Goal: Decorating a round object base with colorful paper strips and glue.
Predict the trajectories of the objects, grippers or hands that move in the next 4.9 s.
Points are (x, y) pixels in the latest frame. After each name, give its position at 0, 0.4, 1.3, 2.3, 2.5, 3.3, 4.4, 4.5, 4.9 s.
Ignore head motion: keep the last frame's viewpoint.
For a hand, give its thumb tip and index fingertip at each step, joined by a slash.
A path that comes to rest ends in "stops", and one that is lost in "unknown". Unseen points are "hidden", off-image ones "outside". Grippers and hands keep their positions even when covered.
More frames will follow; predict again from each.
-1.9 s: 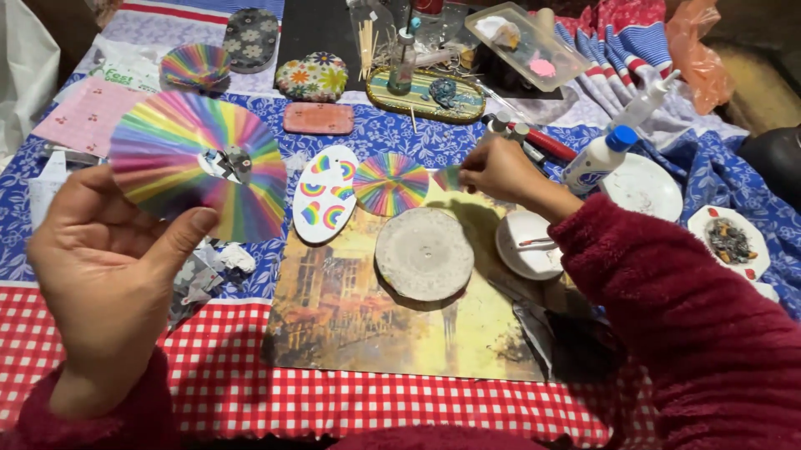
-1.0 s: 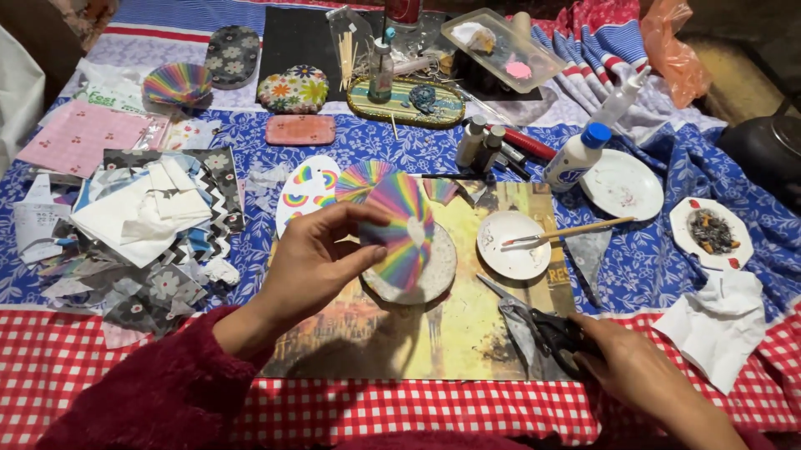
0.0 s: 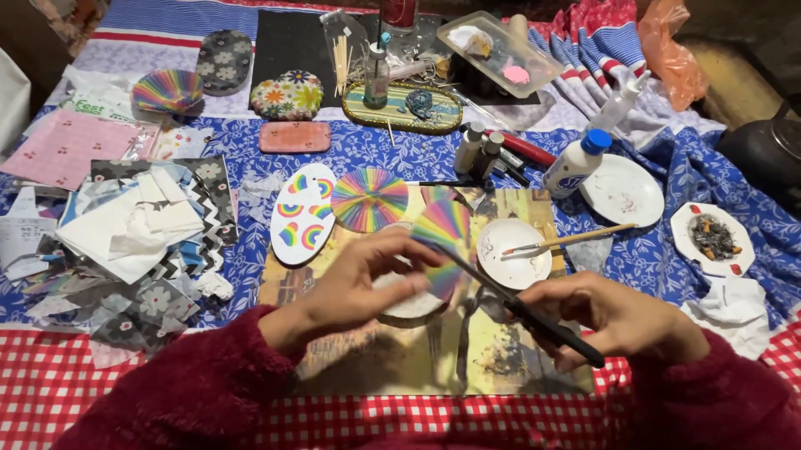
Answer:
rainbow pleated paper ring (cupcake liner): (441, 244) (454, 264) (112, 57) (427, 201) (436, 213) (441, 221) (446, 225) stops
black-handled scissors: (519, 309) (507, 327) (547, 276) (470, 324) stops
left hand: (417, 280)/(435, 265) (421, 300)/(422, 287) (116, 86)/(98, 70) (416, 257)/(417, 200) (421, 269)/(425, 206) (425, 278)/(434, 213) (428, 283)/(440, 220) (429, 283)/(439, 220) (436, 287)/(440, 221)
right hand: (560, 370)/(509, 315) (558, 409)/(476, 297) (565, 324)/(510, 276) (465, 369)/(448, 317) (465, 366)/(451, 318) (462, 365)/(453, 320) stops

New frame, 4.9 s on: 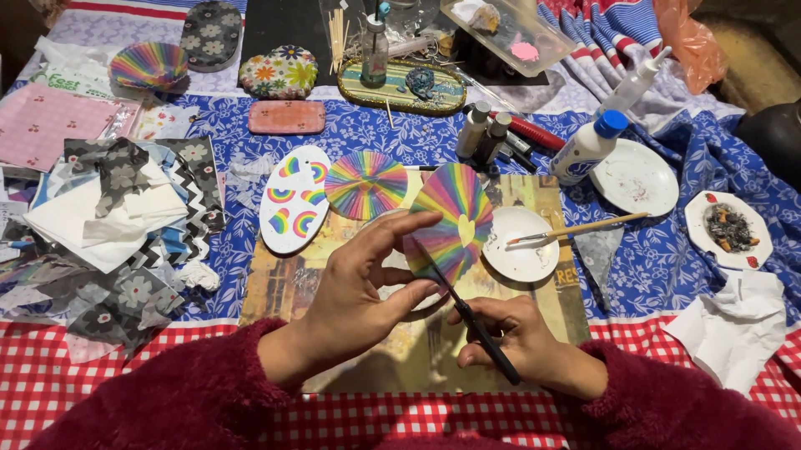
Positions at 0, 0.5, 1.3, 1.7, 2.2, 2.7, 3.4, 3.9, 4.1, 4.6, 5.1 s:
left hand: (435, 288)/(440, 217) (439, 295)/(442, 219) (415, 264)/(425, 222) (417, 266)/(428, 224) (422, 271)/(423, 220) (425, 273)/(422, 221) (433, 282)/(404, 214) (413, 257)/(398, 224) (417, 259)/(404, 227) (418, 266)/(409, 234) (425, 270)/(415, 243)

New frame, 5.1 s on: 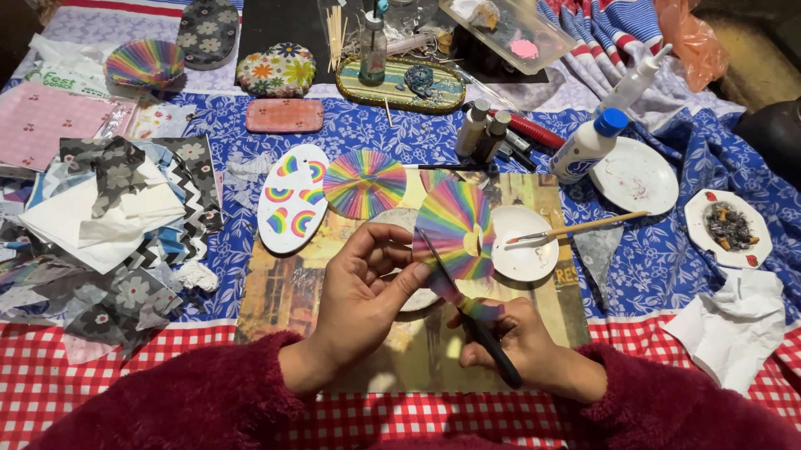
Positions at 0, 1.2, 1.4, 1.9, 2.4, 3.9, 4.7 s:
left hand: (423, 269)/(413, 242) (421, 267)/(422, 258) (420, 267)/(425, 266) (424, 274)/(426, 275) (427, 278)/(427, 281) (424, 276)/(428, 275) (421, 273)/(426, 274)

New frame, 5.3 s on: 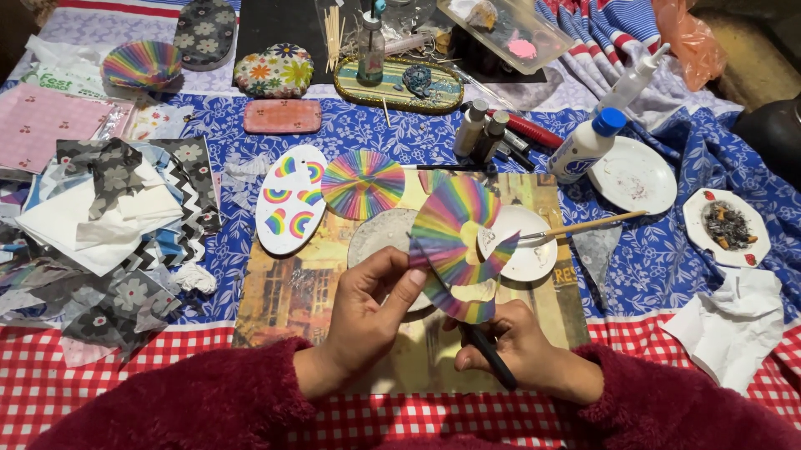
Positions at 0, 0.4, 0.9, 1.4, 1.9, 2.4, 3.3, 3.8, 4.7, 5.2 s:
right hand: (453, 364)/(450, 328) (453, 364)/(451, 328) (457, 363)/(452, 331) (455, 363)/(450, 327) (456, 363)/(451, 328) (456, 362)/(451, 328) (453, 365)/(449, 328) (456, 368)/(476, 344) (456, 361)/(451, 328) (454, 357)/(451, 327)

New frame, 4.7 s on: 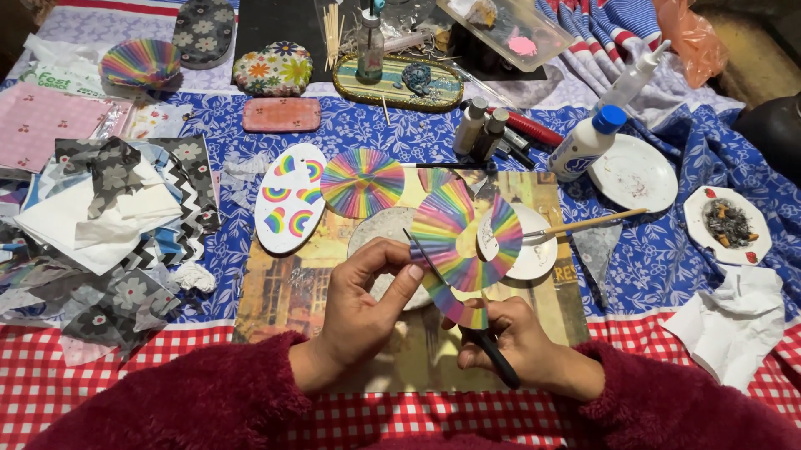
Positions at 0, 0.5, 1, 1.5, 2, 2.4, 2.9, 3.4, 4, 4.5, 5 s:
rainbow pleated paper ring (cupcake liner): (461, 240) (460, 229) (453, 231) (452, 228) (438, 224) (446, 229) (438, 230) (443, 237) (434, 242) (446, 238) (446, 237)
left hand: (418, 271)/(422, 270) (428, 281)/(431, 280) (416, 270)/(422, 268) (423, 280)/(428, 276) (420, 278)/(433, 261) (423, 281)/(439, 265) (411, 267)/(418, 266) (418, 274)/(422, 277) (415, 268)/(418, 274) (423, 277)/(432, 278) (416, 269)/(420, 267)

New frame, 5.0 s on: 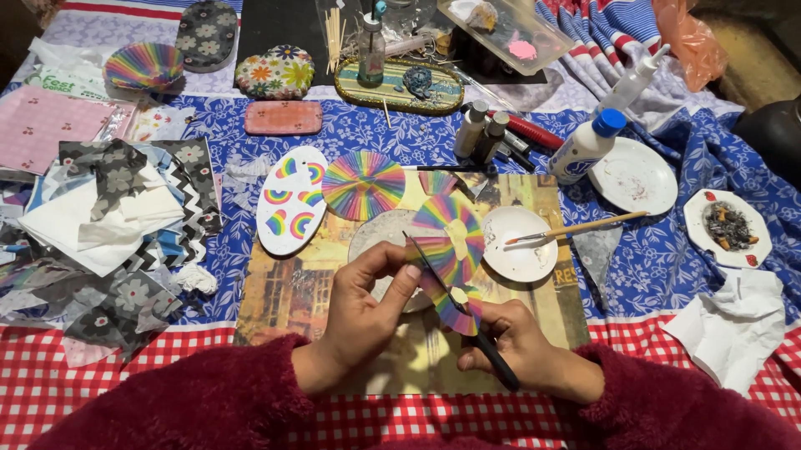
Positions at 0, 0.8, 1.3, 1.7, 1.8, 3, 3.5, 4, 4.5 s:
rainbow pleated paper ring (cupcake liner): (446, 239) (431, 226) (454, 243) (454, 245) (443, 241) (395, 240) (418, 263) (411, 322) (411, 322)
black-handled scissors: (472, 331) (472, 333) (471, 333) (471, 333) (470, 331) (468, 312) (467, 313) (470, 312) (519, 360)
long rainbow paper strip: hidden hidden hidden hidden hidden (473, 327) (470, 333) (472, 327) (202, 323)
left hand: (416, 270)/(420, 269) (414, 267)/(415, 267) (419, 273)/(423, 267) (422, 279)/(426, 278) (422, 280)/(424, 281) (423, 288)/(426, 267) (430, 289)/(428, 279) (420, 279)/(415, 263) (42, 226)/(34, 224)
right hand: (455, 361)/(445, 318) (452, 359)/(448, 328) (454, 360)/(450, 328) (454, 357)/(451, 329) (455, 357)/(451, 330) (460, 349)/(455, 323) (464, 345)/(453, 329) (464, 354)/(454, 323) (554, 387)/(504, 333)

